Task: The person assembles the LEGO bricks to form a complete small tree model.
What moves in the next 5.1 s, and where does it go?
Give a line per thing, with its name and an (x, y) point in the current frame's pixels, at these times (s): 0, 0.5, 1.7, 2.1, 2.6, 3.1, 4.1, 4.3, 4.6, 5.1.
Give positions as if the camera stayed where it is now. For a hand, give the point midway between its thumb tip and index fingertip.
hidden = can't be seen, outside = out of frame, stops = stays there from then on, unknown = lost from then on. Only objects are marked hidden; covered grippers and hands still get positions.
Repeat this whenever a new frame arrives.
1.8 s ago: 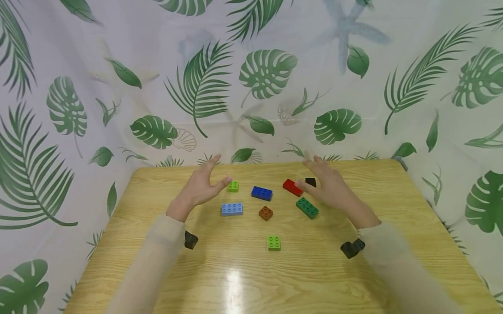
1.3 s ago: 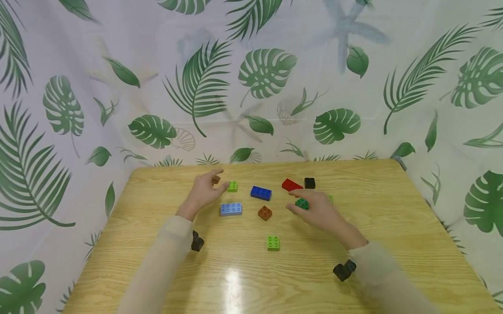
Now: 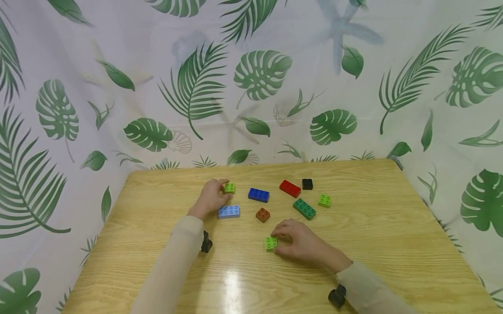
lime green square brick: (229, 188) (229, 188) (249, 203) (259, 213) (265, 224) (268, 232) (270, 235) stops
left hand: (240, 185) (239, 186) (258, 199) (267, 210) (273, 219) (275, 227) (277, 230) stops

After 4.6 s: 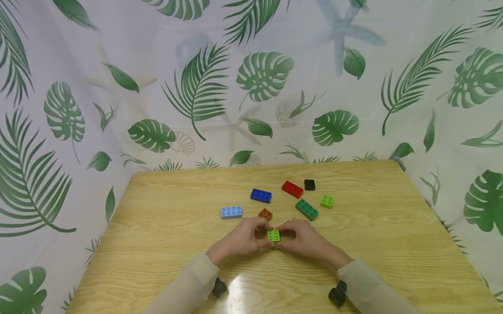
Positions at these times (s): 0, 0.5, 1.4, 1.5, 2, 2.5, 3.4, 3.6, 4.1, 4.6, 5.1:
lime green square brick: (327, 201) (327, 201) (327, 201) (327, 201) (327, 200) (326, 201) (309, 206) (301, 209) (286, 220) (277, 229) (275, 232)
right hand: (280, 232) (279, 232) (324, 197) (327, 196) (329, 196) (329, 197) (312, 201) (305, 205) (290, 215) (284, 223) (281, 227)

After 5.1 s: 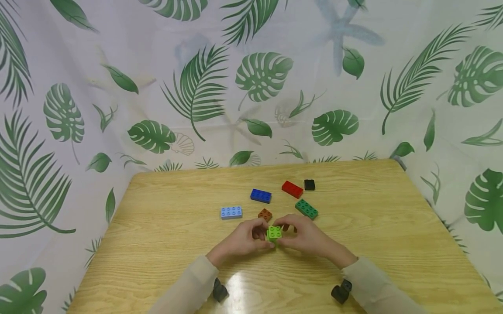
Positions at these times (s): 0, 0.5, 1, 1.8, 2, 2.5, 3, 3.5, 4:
light blue long brick: (231, 212) (231, 212) (231, 212) (231, 212) (231, 212) (231, 212) (233, 213) (235, 212) (242, 216)
left hand: (279, 232) (278, 233) (278, 233) (276, 228) (265, 215) (248, 204) (247, 208) (248, 208) (255, 211)

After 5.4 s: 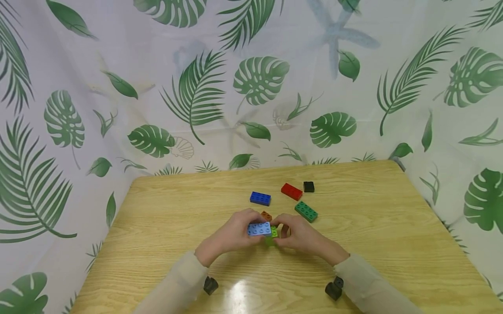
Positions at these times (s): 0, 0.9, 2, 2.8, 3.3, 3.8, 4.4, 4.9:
dark green long brick: (306, 211) (306, 211) (306, 210) (297, 213) (288, 220) (284, 227) stops
right hand: (278, 227) (279, 224) (307, 206) (300, 208) (291, 216) (288, 222) (283, 224) (283, 224)

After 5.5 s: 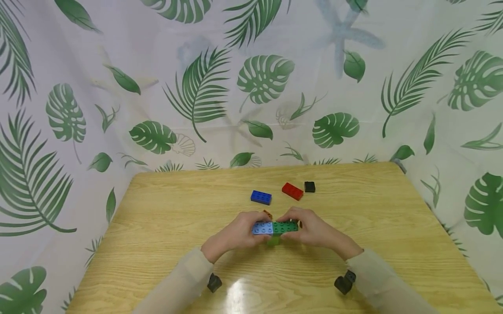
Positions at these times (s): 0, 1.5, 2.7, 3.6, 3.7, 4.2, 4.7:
dark blue long brick: (261, 197) (261, 197) (260, 200) (263, 207) (264, 210) (266, 220) (267, 223)
left hand: (278, 225) (265, 193) (265, 197) (266, 206) (268, 209) (271, 218) (270, 220)

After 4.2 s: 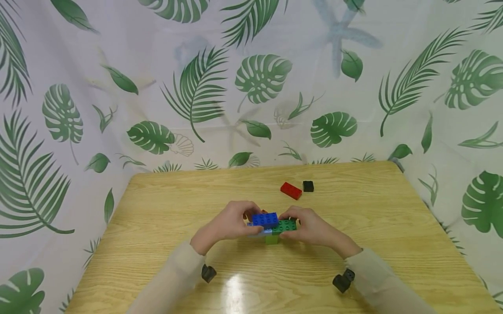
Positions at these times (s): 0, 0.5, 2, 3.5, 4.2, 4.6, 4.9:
right hand: (285, 222) (284, 222) (285, 222) (294, 201) (312, 183) stops

